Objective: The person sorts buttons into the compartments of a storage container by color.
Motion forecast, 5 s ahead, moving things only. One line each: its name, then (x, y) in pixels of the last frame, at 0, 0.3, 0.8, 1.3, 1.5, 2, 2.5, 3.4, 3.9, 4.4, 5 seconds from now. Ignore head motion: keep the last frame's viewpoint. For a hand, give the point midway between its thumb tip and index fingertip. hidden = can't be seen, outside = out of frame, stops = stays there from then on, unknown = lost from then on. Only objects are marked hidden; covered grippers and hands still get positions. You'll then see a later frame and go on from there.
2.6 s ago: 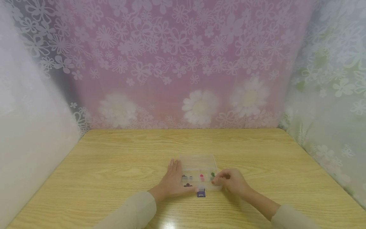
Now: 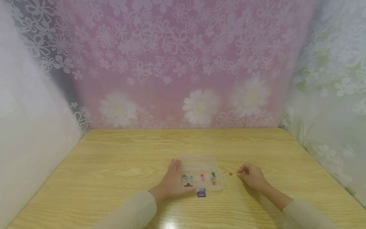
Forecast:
small orange button: (238, 174) (238, 174) (236, 174) (234, 174) (233, 174) (228, 175) (220, 178) (215, 183) stops
right hand: (241, 174) (242, 173) (240, 173) (238, 173) (238, 173) (233, 176) (224, 178) (217, 183) (221, 178) (231, 171) (234, 172)

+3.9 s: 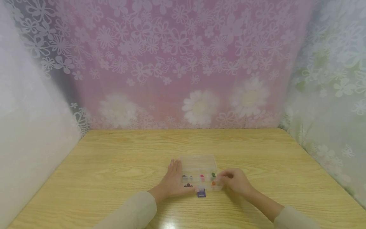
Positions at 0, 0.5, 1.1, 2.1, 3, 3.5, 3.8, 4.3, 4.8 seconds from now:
small orange button: (230, 174) (230, 174) (230, 174) (230, 174) (229, 174) (227, 173) (225, 173) (219, 175) (213, 180)
right hand: (221, 178) (230, 171) (234, 172) (234, 175) (234, 174) (232, 174) (230, 173) (223, 175) (216, 179)

